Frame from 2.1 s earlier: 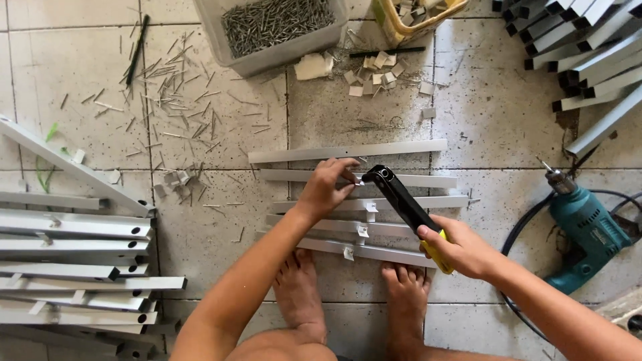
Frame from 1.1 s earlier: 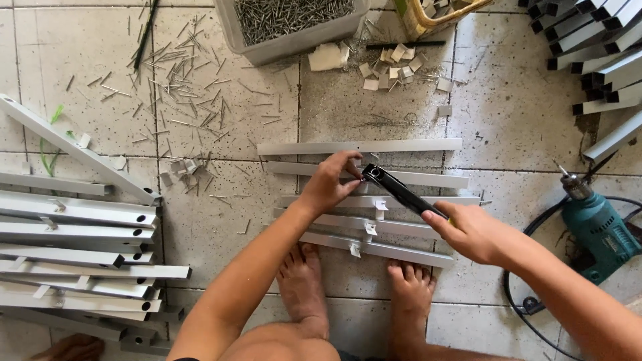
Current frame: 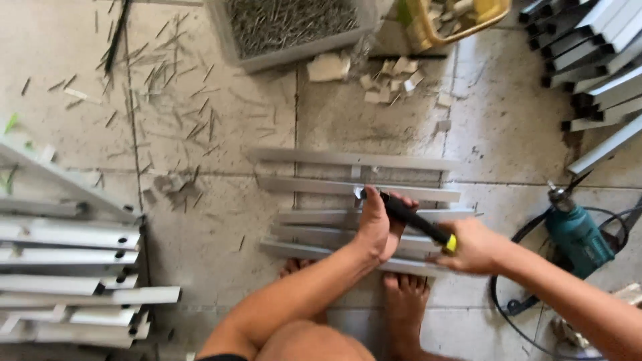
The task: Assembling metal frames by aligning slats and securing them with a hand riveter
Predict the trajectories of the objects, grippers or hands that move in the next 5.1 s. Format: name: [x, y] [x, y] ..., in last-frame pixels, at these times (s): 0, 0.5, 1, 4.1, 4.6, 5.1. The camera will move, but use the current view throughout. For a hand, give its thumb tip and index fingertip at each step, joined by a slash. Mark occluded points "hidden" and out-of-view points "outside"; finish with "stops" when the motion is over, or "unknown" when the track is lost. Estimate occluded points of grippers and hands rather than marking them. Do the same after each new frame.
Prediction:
black hand riveter with yellow grips: [413, 220] [412, 224] [405, 213] hidden [461, 196] [456, 240]
left hand: [365, 183]/[395, 192] [368, 183]/[395, 194] [358, 183]/[393, 196] [229, 253]/[222, 243] [493, 228]/[455, 188] [381, 169]/[379, 168]
right hand: [436, 248]/[439, 234] [433, 259]/[443, 240] [423, 250]/[434, 239] [374, 284]/[352, 264] [428, 281]/[422, 238] [450, 290]/[455, 281]

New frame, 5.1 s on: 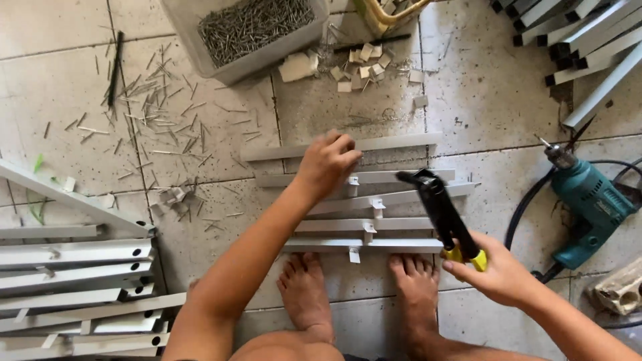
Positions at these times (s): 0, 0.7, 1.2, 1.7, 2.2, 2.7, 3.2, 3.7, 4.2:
black hand riveter with yellow grips: [444, 214] [394, 174] [384, 174] [383, 174] [373, 161] [378, 169] [384, 177] [392, 182] [388, 181]
aluminium slat: [356, 145] [356, 145] [333, 145] [333, 147] [332, 154] [335, 154] stops
left hand: [358, 157]/[356, 156] [330, 151]/[332, 150] [333, 154]/[334, 144] [333, 157]/[337, 139] [321, 157]/[328, 141] [255, 172]/[249, 150] [340, 174]/[366, 168] [348, 160]/[383, 166] [347, 158]/[380, 165]
right hand: [445, 263]/[451, 255] [405, 196]/[415, 215] [394, 190]/[399, 210] [399, 183]/[400, 205] [392, 174]/[407, 191] unknown

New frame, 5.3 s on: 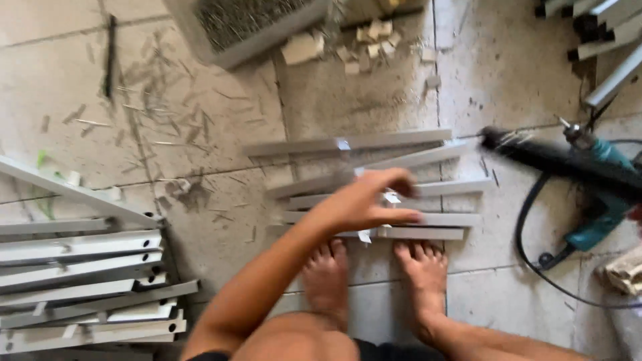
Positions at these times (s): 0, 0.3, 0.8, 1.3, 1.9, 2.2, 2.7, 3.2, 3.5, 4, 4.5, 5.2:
black hand riveter with yellow grips: [572, 165] [530, 139] [508, 140] stops
aluminium slat: [390, 195] [390, 195] [390, 195] [363, 168] [345, 129] stops
aluminium slat: [381, 218] [381, 219] [371, 214] [371, 204] [365, 209] [362, 188] [367, 201] [366, 199] [366, 198] [366, 197] [367, 200] [369, 162]
left hand: [414, 215]/[411, 188] [353, 248]/[350, 211] [346, 230]/[341, 208] [353, 223]/[349, 204] [348, 221]/[352, 216] [334, 196]/[343, 185] [357, 204]/[360, 199] [359, 203]/[363, 204] [359, 202]/[361, 205] [359, 204]/[361, 204] [359, 208]/[362, 203] [361, 168]/[365, 162]
right hand: [462, 251]/[462, 237] [477, 207]/[490, 208] [445, 208]/[444, 177] [413, 163]/[408, 150] [407, 217]/[405, 213] [396, 186]/[395, 165] [386, 208]/[382, 194] [371, 202]/[370, 198] [369, 202]/[368, 197] [371, 201]/[370, 196] [375, 205]/[371, 198] [372, 171]/[376, 159]

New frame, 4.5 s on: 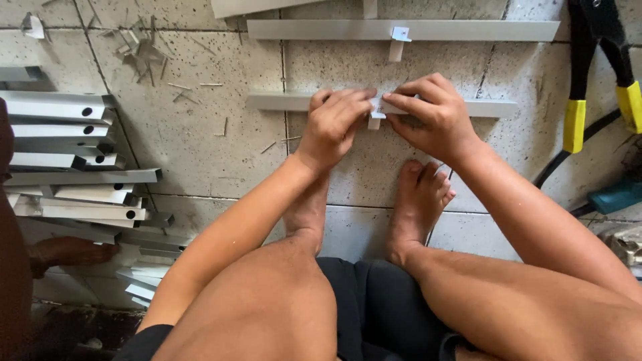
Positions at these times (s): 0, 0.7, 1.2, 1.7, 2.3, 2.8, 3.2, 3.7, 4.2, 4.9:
aluminium slat: [380, 105] [399, 28] [388, 42] [384, 38] [380, 58] [386, 67] [395, 75] [388, 50] [389, 44] [385, 33]
left hand: [368, 113]/[374, 106] [385, 52]/[393, 44] [383, 63]/[393, 55] [374, 64]/[393, 59] [376, 62]/[388, 37] [354, 74]/[365, 39] [350, 83]/[363, 58] [351, 59]/[361, 46] [374, 57]/[378, 58] [371, 56]/[375, 60]
right hand: [390, 112]/[387, 101] [400, 59]/[411, 41] [403, 62]/[402, 47] [404, 66]/[401, 48] [402, 82]/[395, 44] [428, 70]/[426, 44] [428, 73]/[425, 57] [419, 61]/[417, 37] [394, 58]/[391, 50] [391, 55]/[389, 54]

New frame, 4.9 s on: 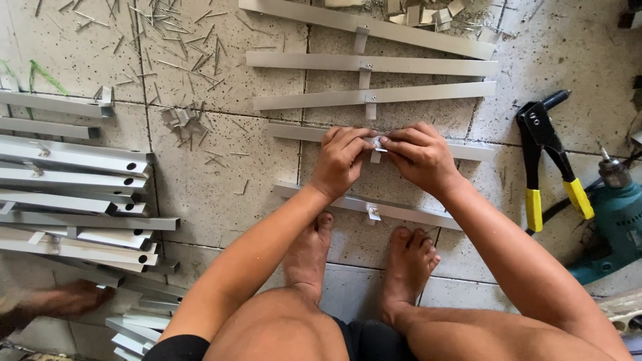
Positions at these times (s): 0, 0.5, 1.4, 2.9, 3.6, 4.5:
aluminium slat: [370, 64] [370, 64] [370, 64] [370, 64] [384, 106] [384, 108]
aluminium slat: [373, 96] [371, 100] [380, 112] [381, 155] stops
aluminium slat: [380, 141] [389, 171] stops
left hand: [369, 147]/[372, 150] [355, 118]/[361, 98] [371, 110]/[370, 116] [350, 134]/[355, 111] [374, 107]/[377, 106] [375, 109]/[377, 106]
right hand: [384, 148]/[383, 147] [384, 111]/[381, 92] [383, 109]/[384, 105] [406, 119]/[400, 109] [386, 112]/[386, 97] [389, 108]/[387, 97]

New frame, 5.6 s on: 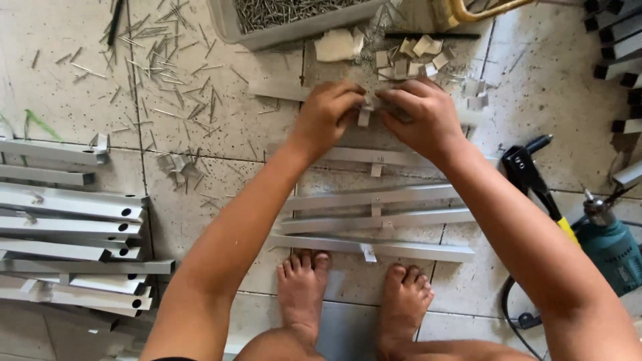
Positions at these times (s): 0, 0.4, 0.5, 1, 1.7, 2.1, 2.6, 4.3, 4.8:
aluminium slat: [368, 102] [373, 120] [373, 119] [372, 116] [377, 120] [375, 124] [368, 140] [368, 116] [368, 116]
aluminium slat: [369, 248] [369, 248] [369, 248] [369, 248] [369, 248] [369, 248] [369, 248] [335, 270] [329, 272]
left hand: [360, 111]/[365, 100] [365, 126]/[370, 123] [365, 127]/[368, 126] [366, 126]/[368, 123] [370, 125]/[372, 122] [367, 130]/[373, 124] [354, 148]/[364, 125] [302, 268]/[303, 256] [162, 159]/[117, 135]
right hand: [380, 110]/[379, 93] [374, 129]/[378, 114] [375, 127]/[377, 117] [375, 125]/[376, 117] [379, 125]/[377, 126] [377, 126]/[375, 127] [372, 141]/[373, 135] [395, 265]/[391, 248] unknown

